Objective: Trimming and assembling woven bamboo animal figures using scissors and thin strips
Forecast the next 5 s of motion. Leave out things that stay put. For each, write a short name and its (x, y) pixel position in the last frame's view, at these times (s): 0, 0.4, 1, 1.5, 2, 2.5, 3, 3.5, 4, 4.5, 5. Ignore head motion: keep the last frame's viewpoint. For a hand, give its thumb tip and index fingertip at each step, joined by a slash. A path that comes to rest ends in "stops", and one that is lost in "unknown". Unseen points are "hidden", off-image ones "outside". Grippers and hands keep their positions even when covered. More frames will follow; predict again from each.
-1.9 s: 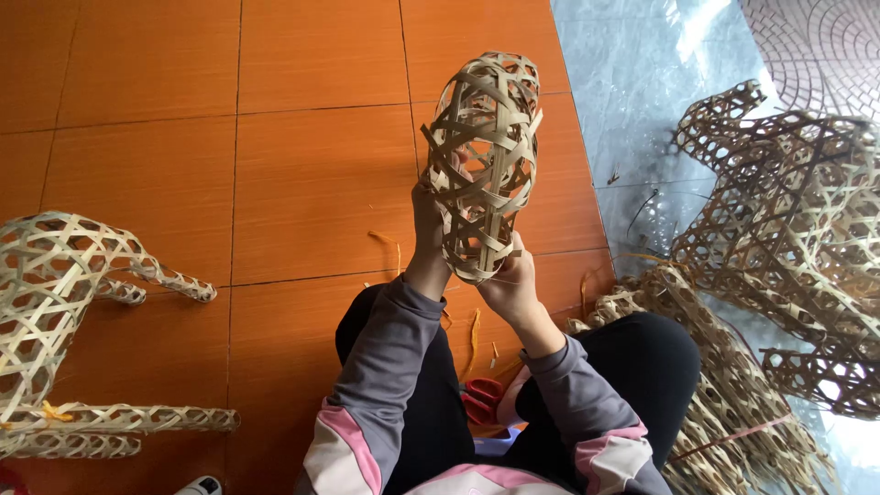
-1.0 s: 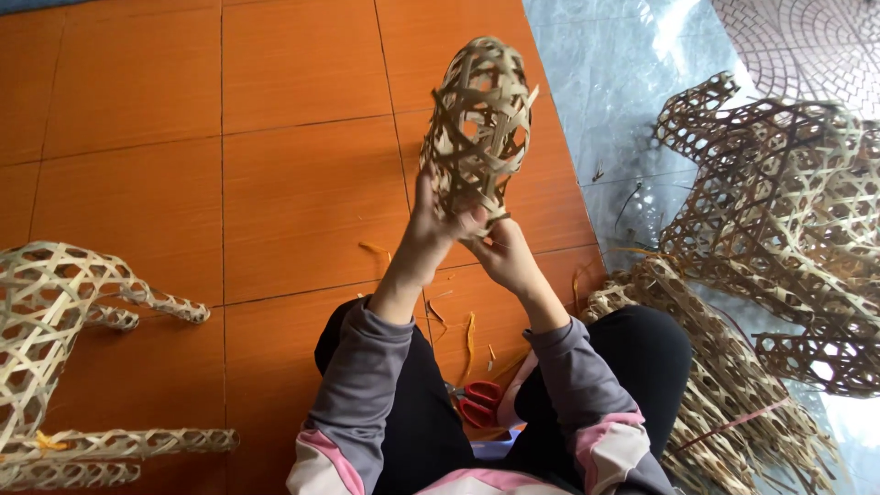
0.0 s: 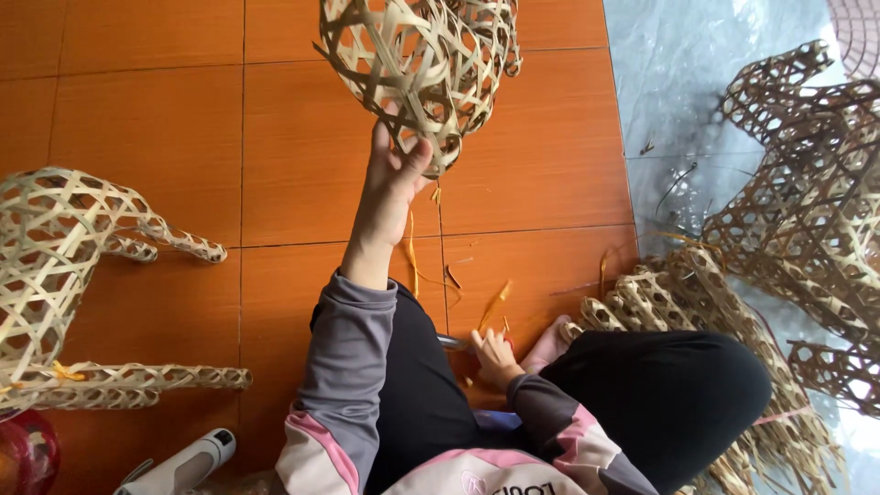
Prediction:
woven bamboo animal figure: (424, 69) (441, 53) (514, 86) (534, 90) (543, 93) (594, 156) (597, 164) (533, 133) (554, 140) (562, 161) (580, 104)
red-handled scissors: (465, 346) (497, 300) (545, 309) (541, 288) (539, 292) (623, 222) (619, 221) (720, 225) (634, 255) (627, 254) (521, 300)
left hand: (433, 133)/(400, 85) (470, 157)/(434, 103) (525, 194)/(496, 148) (546, 220)/(511, 165) (548, 230)/(513, 170) (536, 272)/(530, 209) (545, 275)/(544, 216) (527, 257)/(522, 173) (510, 268)/(530, 199) (510, 265)/(522, 198) (512, 186)/(512, 146)
right hand: (483, 362)/(477, 336) (498, 313)/(510, 272) (534, 322)/(523, 311) (538, 291)/(516, 293) (525, 299)/(521, 294) (611, 218)/(620, 194) (607, 218)/(610, 204) (730, 242)/(735, 212) (641, 260)/(641, 236) (630, 273)/(635, 247) (510, 293)/(520, 306)

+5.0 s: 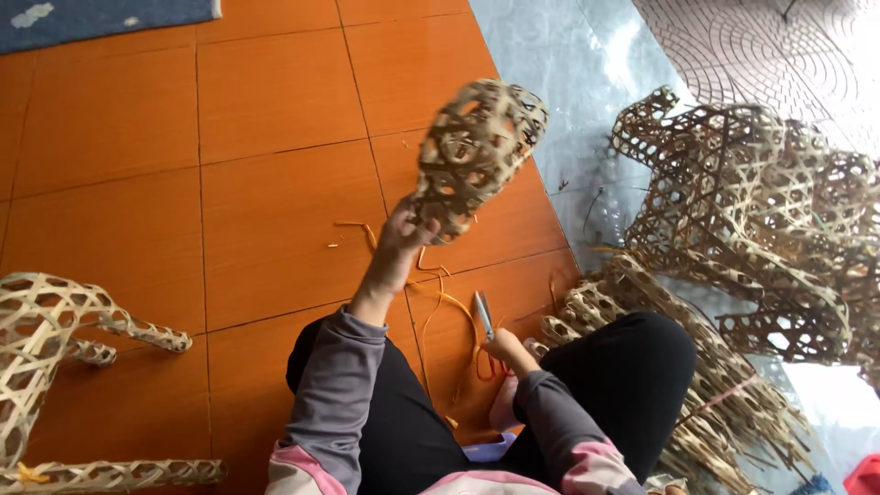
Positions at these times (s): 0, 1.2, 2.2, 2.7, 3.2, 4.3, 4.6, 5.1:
woven bamboo animal figure: (477, 151) (408, 147) (483, 139) (470, 167) (400, 288) (339, 179) (298, 185) (309, 188)
red-handled scissors: (490, 337) (477, 346) (477, 346) (477, 346) (477, 346) (476, 335) (510, 307) (541, 265)
left hand: (440, 218)/(437, 191) (401, 219)/(392, 194) (413, 171)/(431, 180) (385, 168)/(401, 162) (404, 303)/(388, 277) (329, 217)/(299, 201) (256, 222)/(252, 212) (269, 221)/(277, 223)
right hand: (478, 333)/(490, 343) (432, 237)/(457, 188) (500, 219)/(499, 197) (508, 220)/(513, 207) (500, 235)/(518, 219) (472, 351)/(478, 339) (499, 311)/(503, 308) (527, 279)/(546, 260)

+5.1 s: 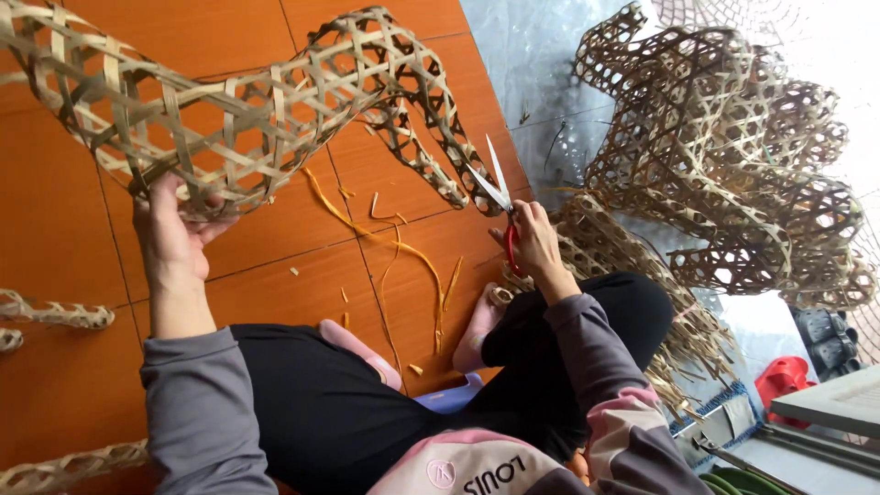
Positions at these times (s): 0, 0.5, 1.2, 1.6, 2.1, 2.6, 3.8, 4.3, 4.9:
woven bamboo animal figure: (227, 131) (241, 136) (381, 131) (386, 155) (336, 104) (319, 159) (300, 208) stops
red-handled scissors: (507, 213) (507, 228) (431, 298) stops
narrow woven bamboo tube: hidden hidden hidden hidden (667, 293) (662, 312) (576, 101) (589, 126) (606, 151)
bundle of woven bamboo tubes: (626, 268) (626, 268) (626, 268) (626, 268) (672, 304) (664, 326) (659, 313) stops
pink plastic tie string: (674, 321) (674, 321) (674, 321) (674, 321) hidden hidden (583, 199) (577, 206) (613, 151)
left hand: (176, 178)/(190, 179) (194, 158)/(196, 165) (367, 177)/(347, 160) (358, 206)/(334, 178) (304, 179)/(301, 174) (329, 229)/(285, 218) (403, 180)/(414, 184) (405, 174)/(418, 170) (386, 248)/(384, 249)
right hand: (492, 229)/(512, 207) (499, 235)/(501, 229) (489, 265)/(496, 268) (630, 272)/(632, 283) (629, 259)/(641, 268) (662, 301)/(664, 310) (465, 201)/(474, 187) (480, 196)/(489, 186) (536, 176)/(550, 173)

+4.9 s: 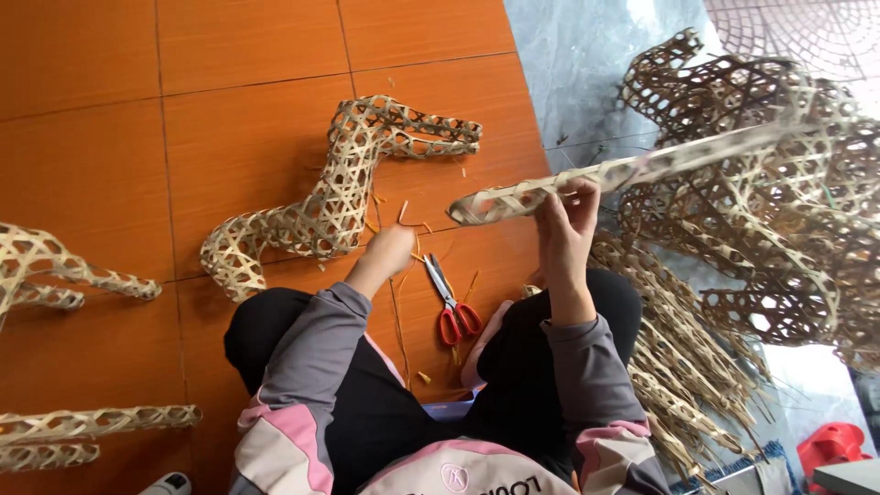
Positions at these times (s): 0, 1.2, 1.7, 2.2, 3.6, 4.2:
narrow woven bamboo tube: (626, 172) (401, 165) (360, 123) (454, 184) (408, 287) (397, 255)
pink plastic tie string: (633, 172) (543, 199) (575, 176) (566, 164) stops
left hand: (409, 250)/(406, 252) (409, 177)/(424, 165) (384, 193)/(393, 169) (426, 244)/(424, 218) (453, 265)/(456, 286) (445, 237)/(438, 240)
right hand: (552, 191)/(567, 189) (440, 257)/(435, 209) (551, 199)/(557, 201) (439, 205)/(440, 184) (458, 212)/(447, 213) (446, 203)/(446, 206)

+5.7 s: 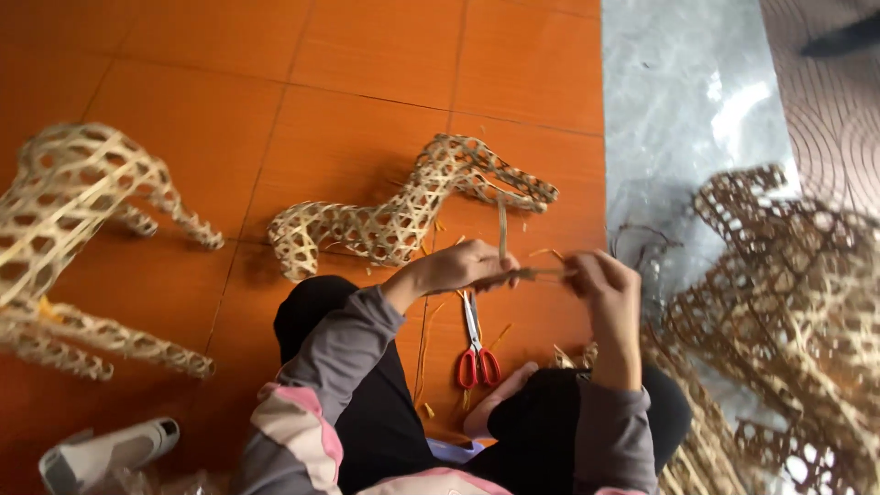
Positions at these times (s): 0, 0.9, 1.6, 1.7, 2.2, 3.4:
narrow woven bamboo tube: (495, 279) (495, 247) (402, 245) (394, 244) (410, 221) (412, 272)
short orange tying strip: (499, 336) (499, 336) (502, 337) (502, 337) (503, 337) (501, 254)
left hand: (514, 263)/(505, 290) (517, 248)/(533, 233) (495, 250)/(506, 237) (499, 248)/(501, 235) (454, 210)/(458, 202) (505, 291)/(520, 233)
right hand: (581, 256)/(570, 261) (512, 262)/(511, 270) (507, 267)/(502, 270) (508, 262)/(501, 266) (494, 339)/(504, 347) (506, 263)/(509, 261)

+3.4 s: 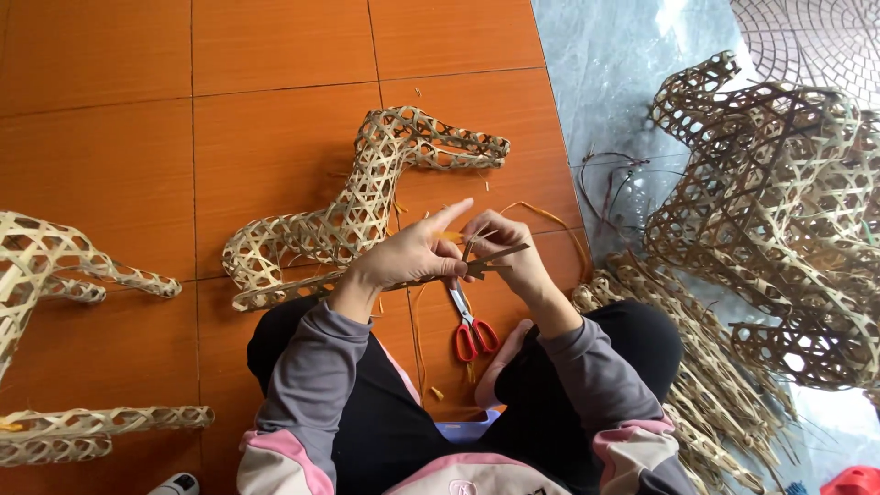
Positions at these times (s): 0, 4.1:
narrow woven bamboo tube: (364, 279) (492, 315)
right hand: (460, 243)/(462, 240) (484, 323)/(479, 319)

